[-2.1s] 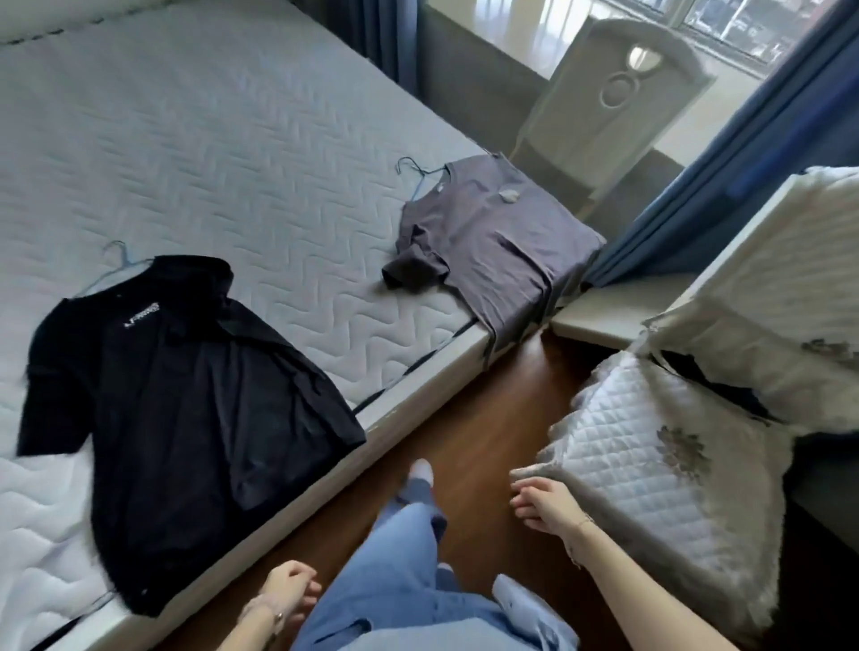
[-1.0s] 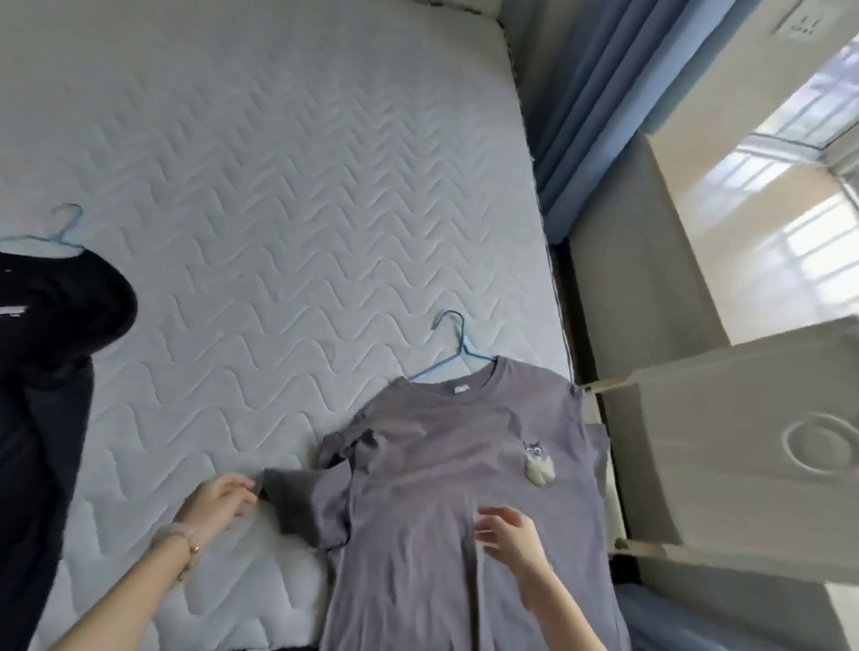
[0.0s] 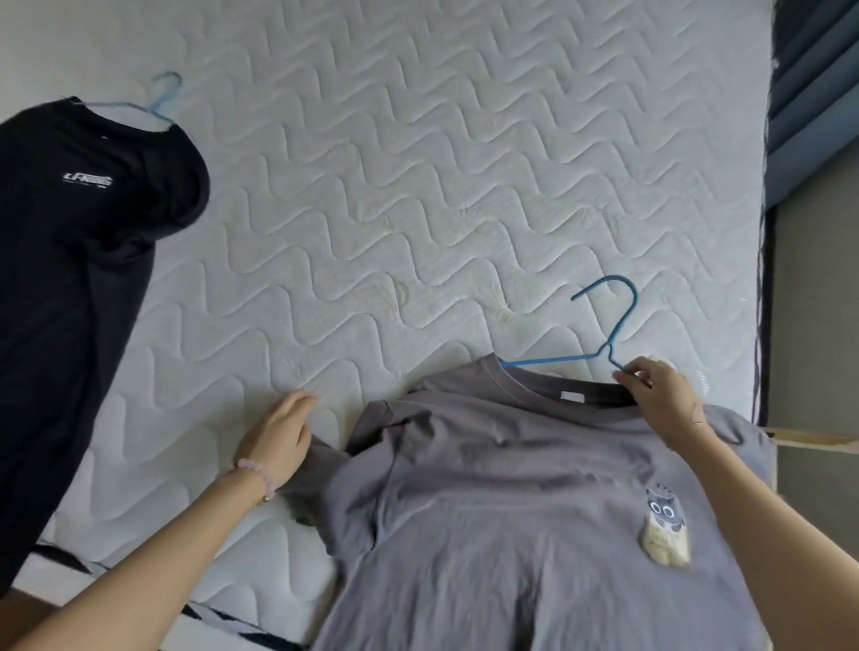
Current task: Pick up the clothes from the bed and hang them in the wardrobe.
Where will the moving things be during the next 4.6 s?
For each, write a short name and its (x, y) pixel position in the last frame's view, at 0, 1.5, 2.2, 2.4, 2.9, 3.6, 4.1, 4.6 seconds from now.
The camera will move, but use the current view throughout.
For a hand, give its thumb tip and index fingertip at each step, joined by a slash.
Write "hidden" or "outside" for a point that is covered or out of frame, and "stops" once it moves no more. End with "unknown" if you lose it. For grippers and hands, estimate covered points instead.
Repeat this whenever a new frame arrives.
gray T-shirt on blue hanger: (537, 530) outside (103, 360) (148, 345) (191, 368) (135, 339) outside outside
black Li-Ning T-shirt on blue hanger: (74, 295) (74, 295) (74, 295) (74, 295) (137, 272) (49, 241) outside outside
left hand: (302, 425)/(317, 398) outside outside (6, 112)/(27, 105) (95, 118)/(107, 113) outside outside unknown
right hand: (615, 375)/(619, 380) outside (50, 239)/(48, 250) (120, 244)/(113, 252) (205, 279)/(192, 281) (107, 251)/(98, 255) outside unknown

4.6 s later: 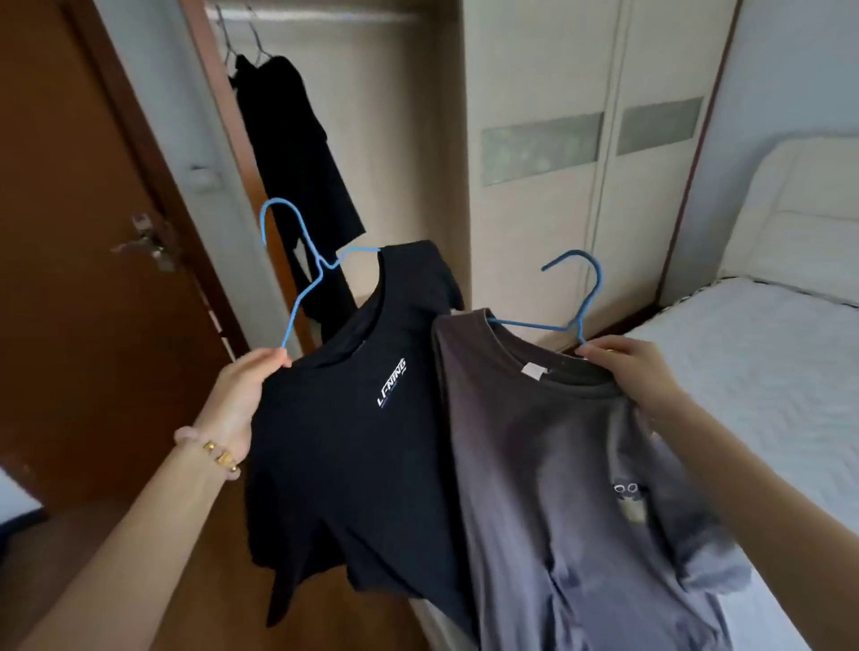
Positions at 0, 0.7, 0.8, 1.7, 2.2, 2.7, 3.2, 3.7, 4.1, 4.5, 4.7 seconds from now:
gray T-shirt on blue hanger: (570, 490) (285, 495) (263, 461) (369, 302) (416, 224) (417, 166) (400, 104) (399, 95) (407, 100) (415, 106) (414, 113)
black Li-Ning T-shirt on blue hanger: (362, 456) (118, 580) (90, 580) (303, 323) (377, 225) (385, 185) (356, 118) (349, 104) (356, 111) (367, 118) (370, 124)
left hand: (287, 347)/(292, 367) outside outside (273, 246)/(273, 248) (354, 167)/(358, 167) (375, 134)/(377, 134) (357, 57)/(356, 62) (348, 45)/(350, 48) (357, 61)/(360, 61) (359, 64)/(357, 62) (358, 68)/(352, 63)
right hand: (581, 352)/(577, 356) (280, 374)/(280, 374) (273, 344)/(267, 345) (379, 233)/(374, 229) (414, 176)/(410, 173) (410, 123)/(405, 123) (383, 50)/(376, 50) (380, 33)/(376, 35) (390, 51)/(388, 54) (397, 63)/(395, 67) (398, 68)/(395, 66)

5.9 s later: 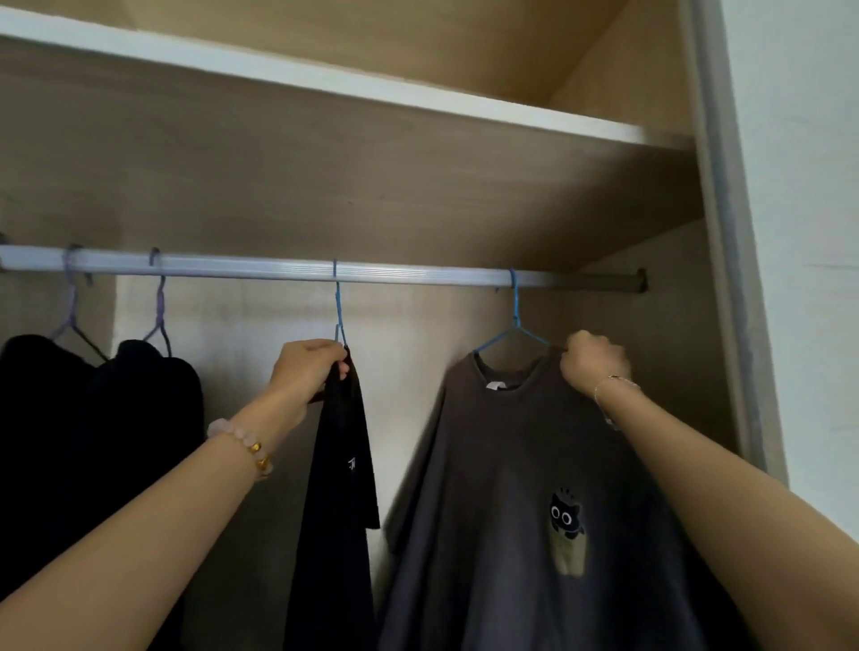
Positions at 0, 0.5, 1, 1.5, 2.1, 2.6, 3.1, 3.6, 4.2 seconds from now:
gray T-shirt on blue hanger: (530, 510) (574, 505) (585, 504) (573, 474) (379, 471) stops
black Li-Ning T-shirt on blue hanger: (336, 503) (339, 502) (383, 498) (467, 493) (408, 553) stops
navy shorts with patch on purple hanger: (148, 443) (148, 443) (148, 443) (148, 443) (148, 443) (97, 549) (229, 520) (339, 510) (301, 513)
black drawstring pants on purple hanger: (40, 456) (40, 456) (40, 456) (40, 456) (40, 456) (16, 563) (60, 543) (169, 534) (155, 528)
left hand: (344, 349)/(350, 348) (342, 354)/(352, 358) (390, 350)/(401, 364) (448, 353)/(461, 363) (267, 325)/(286, 309) (36, 406)/(33, 388) (45, 413)/(93, 377) (130, 402)/(173, 371) (116, 397)/(135, 380)
right hand: (571, 352)/(571, 353) (585, 356)/(584, 361) (588, 360)/(584, 365) (593, 365)/(585, 366) (356, 298)/(341, 286) (91, 390)/(116, 384) (293, 380)/(290, 353) (375, 366)/(379, 339) (353, 380)/(351, 364)

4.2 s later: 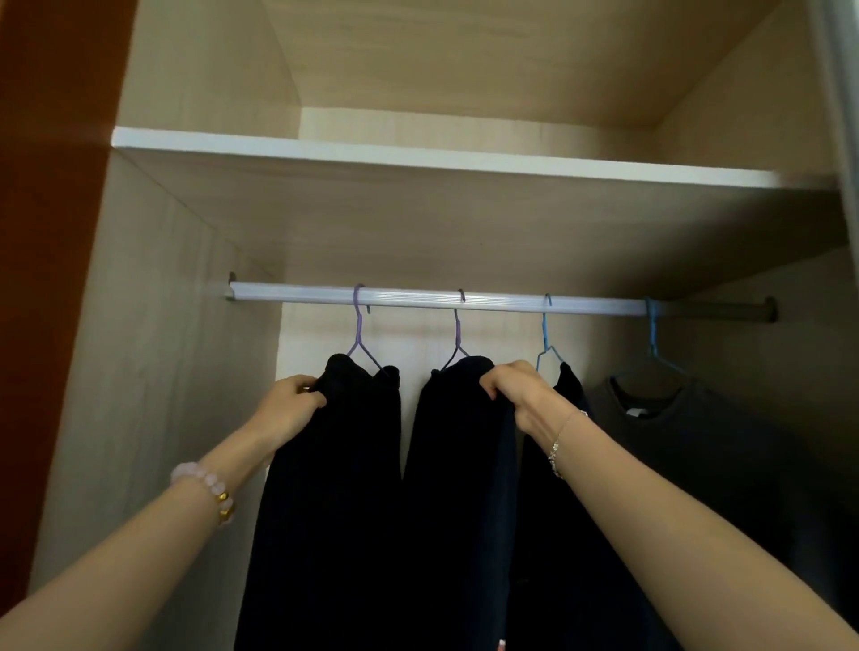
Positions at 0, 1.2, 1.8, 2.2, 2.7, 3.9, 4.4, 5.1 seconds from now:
navy shorts with patch on purple hanger: (459, 503) outside outside outside outside (61, 641) outside (156, 562)
black drawstring pants on purple hanger: (329, 503) (317, 607) (292, 583) (292, 598) (169, 578) stops
left hand: (323, 400)/(328, 388) (308, 409)/(330, 424) (328, 404)/(335, 403) (354, 428)/(347, 410) (210, 393)/(223, 351) outside outside outside
right hand: (492, 398)/(490, 385) outside outside outside (310, 621)/(305, 599) (152, 415)/(154, 403) (180, 444)/(188, 423) (223, 348)/(246, 339)

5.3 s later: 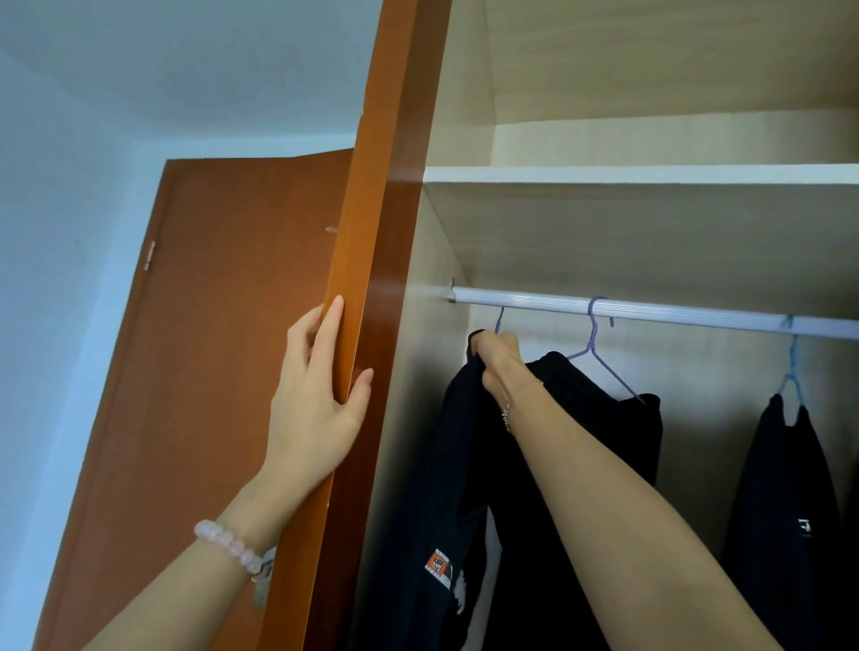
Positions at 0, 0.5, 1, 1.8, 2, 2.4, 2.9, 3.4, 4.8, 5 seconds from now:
navy shorts with patch on purple hanger: (436, 510) (439, 491) (445, 514) (420, 502) (414, 504) (397, 482) (455, 528) (450, 481) (444, 509) (444, 509)
black drawstring pants on purple hanger: (564, 523) (564, 523) (564, 523) (692, 554) (716, 566) (739, 570) (758, 576) (780, 555) (731, 598) (720, 617)
left hand: (373, 364)/(341, 292) (374, 365)/(338, 293) (372, 365)/(336, 295) (454, 352)/(439, 337) (432, 336)/(423, 336) (428, 300)/(424, 298) (483, 370)/(479, 344) (619, 458)/(648, 415) (643, 650)/(626, 644) outside
right hand: (471, 347)/(484, 334) (477, 328)/(477, 315) (488, 339)/(479, 345) (605, 427)/(614, 413) (653, 434)/(655, 396) (789, 467)/(774, 422) (755, 455)/(741, 419) (782, 455)/(766, 423) (771, 452)/(753, 434) (757, 446)/(736, 431)

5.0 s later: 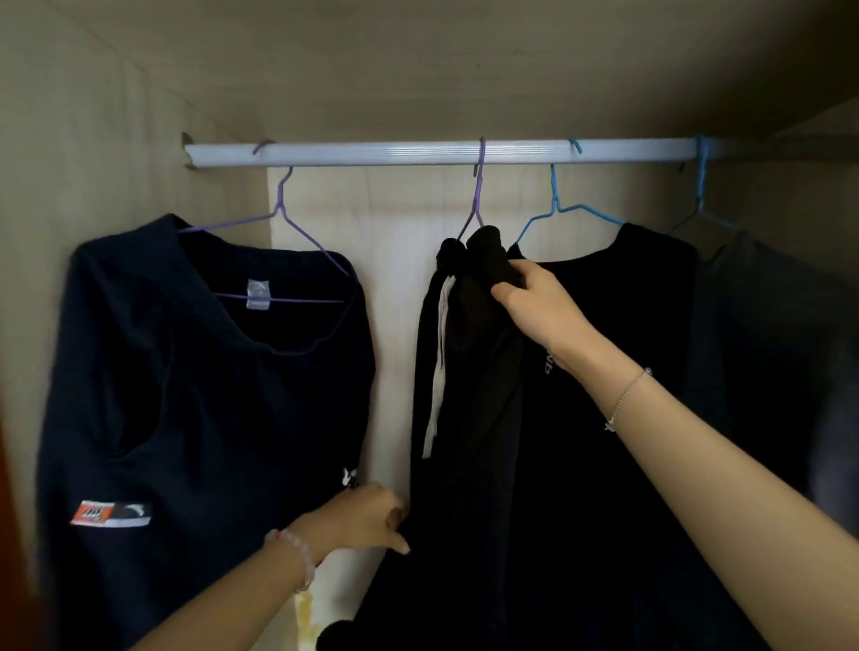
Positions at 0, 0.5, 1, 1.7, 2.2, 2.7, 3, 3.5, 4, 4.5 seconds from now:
gray T-shirt on blue hanger: (772, 403) (772, 403) (772, 403) (772, 403) (772, 403) (782, 423) (751, 396) (726, 403) (726, 408) (761, 486)
black Li-Ning T-shirt on blue hanger: (611, 450) (611, 450) (611, 450) (611, 450) (611, 450) (600, 386) (591, 372) (563, 392) (561, 398) (564, 479)
navy shorts with patch on purple hanger: (201, 423) (260, 414) (286, 398) (263, 389) (282, 346) stops
black drawstring pants on purple hanger: (467, 450) (470, 423) (463, 401) (373, 386) (411, 381) (417, 329) stops
left hand: (411, 547)/(397, 535) (236, 252)/(216, 210) (261, 257)/(253, 278) (246, 262)/(234, 259) (407, 260)/(405, 229) (666, 223)/(592, 224) (656, 237)/(616, 244) (567, 243)/(579, 245) (567, 247)/(565, 250) (593, 304)/(592, 258)
right hand: (493, 283)/(483, 271) (490, 283)/(485, 263) (466, 288)/(456, 265) (395, 301)/(383, 283) (474, 263)/(479, 250) (766, 247)/(796, 199) (783, 279)/(776, 265) (773, 282)/(764, 266) (775, 281)/(767, 261) (769, 341)/(769, 281)

